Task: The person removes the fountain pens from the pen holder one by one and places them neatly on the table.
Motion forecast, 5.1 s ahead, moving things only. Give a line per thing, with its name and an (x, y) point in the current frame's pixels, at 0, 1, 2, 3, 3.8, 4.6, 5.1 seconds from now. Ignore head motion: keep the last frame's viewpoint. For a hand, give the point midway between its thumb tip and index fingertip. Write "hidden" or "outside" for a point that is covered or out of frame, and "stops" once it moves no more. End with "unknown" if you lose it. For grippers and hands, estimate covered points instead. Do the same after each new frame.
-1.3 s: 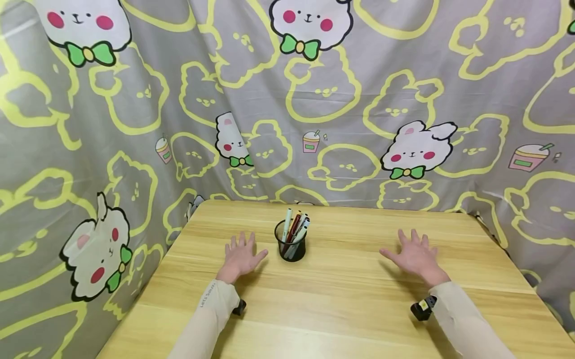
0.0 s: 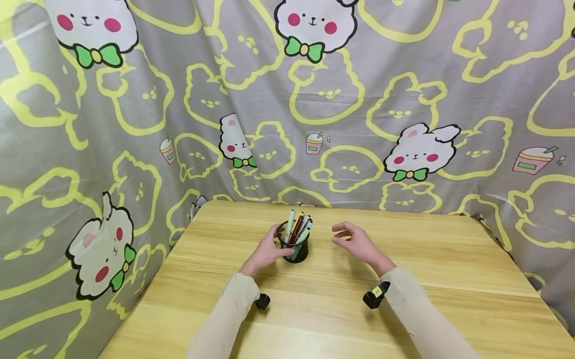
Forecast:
light blue fountain pen: (304, 229) (304, 229) (303, 229) (304, 229) (314, 217) (336, 210) (344, 228)
right hand: (333, 236) (313, 228) (309, 225) (310, 223) (325, 205) (351, 196) (356, 208)

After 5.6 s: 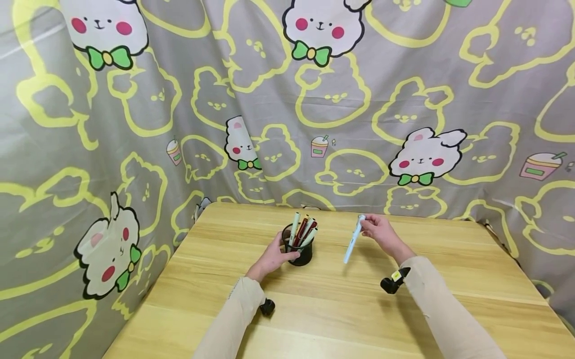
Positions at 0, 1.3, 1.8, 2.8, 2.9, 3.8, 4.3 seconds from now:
light blue fountain pen: (354, 239) (354, 256) (351, 256) (353, 257) stops
right hand: (361, 221) (354, 235) (352, 237) (352, 239) (351, 240) (355, 237) (341, 232)

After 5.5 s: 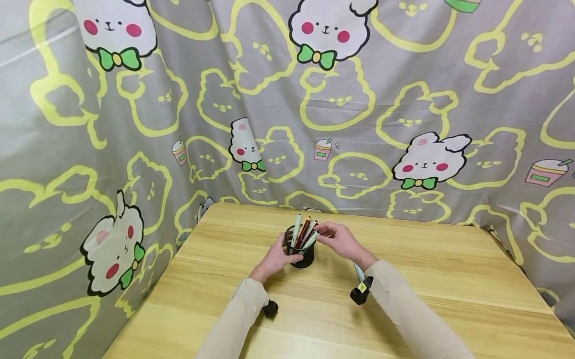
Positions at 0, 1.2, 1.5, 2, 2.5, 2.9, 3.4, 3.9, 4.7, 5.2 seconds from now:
pale green fountain pen: (310, 241) (310, 238) (317, 231) (336, 221) (362, 226) (371, 239) (374, 254) (369, 258) stops
right hand: (316, 235) (317, 225) (330, 214) (352, 202) (375, 204) (379, 215) (377, 228) (373, 235) (367, 241) (367, 242)

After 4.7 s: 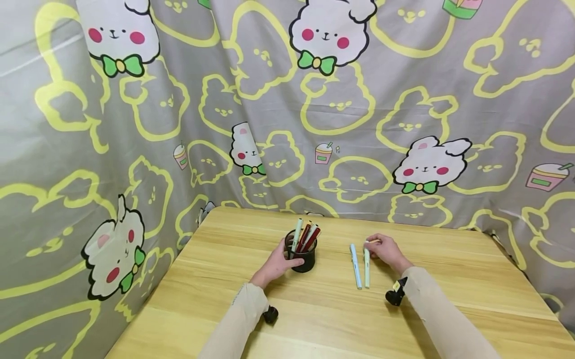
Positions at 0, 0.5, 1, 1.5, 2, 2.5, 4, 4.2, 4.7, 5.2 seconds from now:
right hand: (367, 245) (368, 246) (367, 247) (365, 248) (366, 249) (367, 247) (330, 232) (325, 230) (319, 231) (318, 231)

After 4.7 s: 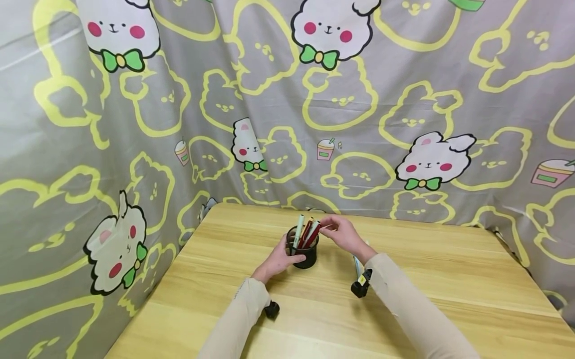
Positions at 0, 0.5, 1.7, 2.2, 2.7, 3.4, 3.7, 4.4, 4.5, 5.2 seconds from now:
dark red fountain pen: (312, 238) (312, 238) (313, 238) (319, 230) (331, 224) (351, 231) (360, 235) (389, 244) (392, 245) (393, 261)
right hand: (321, 228) (320, 228) (322, 227) (332, 215) (348, 205) (366, 211) (375, 215) (397, 220) (398, 222) (394, 236)

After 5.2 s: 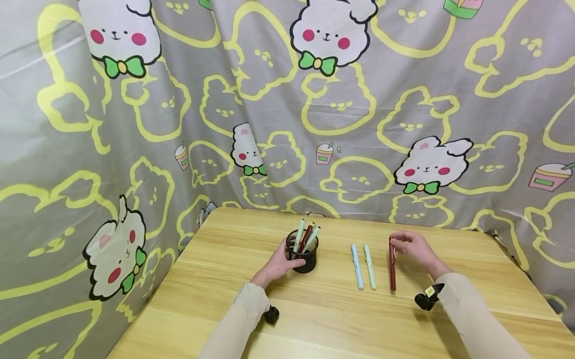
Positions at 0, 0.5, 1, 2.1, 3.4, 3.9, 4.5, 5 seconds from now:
dark red fountain pen: (393, 264) (387, 267) (383, 269) stops
right hand: (394, 240) (388, 244) (382, 246) (380, 250) stops

